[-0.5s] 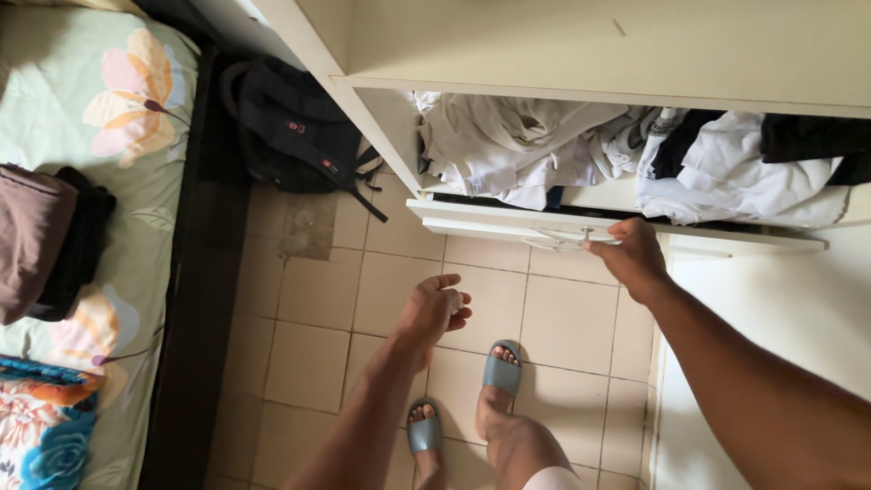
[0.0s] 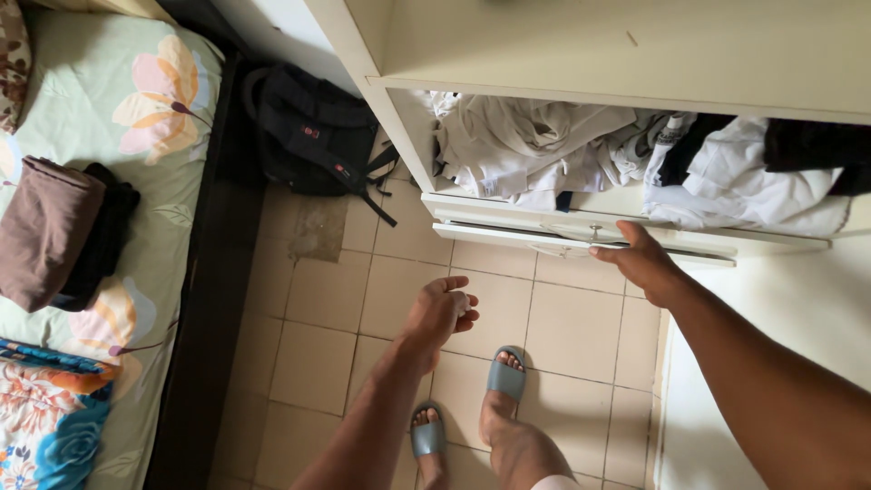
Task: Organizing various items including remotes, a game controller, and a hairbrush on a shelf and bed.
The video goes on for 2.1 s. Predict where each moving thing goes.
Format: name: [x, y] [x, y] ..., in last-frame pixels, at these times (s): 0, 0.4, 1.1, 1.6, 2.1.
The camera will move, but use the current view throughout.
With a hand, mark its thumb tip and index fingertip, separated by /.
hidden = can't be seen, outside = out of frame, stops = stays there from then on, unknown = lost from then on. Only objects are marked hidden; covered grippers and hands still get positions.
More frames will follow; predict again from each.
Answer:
small white object: [461, 304] [450, 339] outside outside outside
left hand: [464, 303]/[464, 286] [453, 343]/[456, 318] outside/[403, 455] outside outside
right hand: [589, 252]/[621, 226] [588, 304]/[608, 277] outside/[520, 470] outside outside

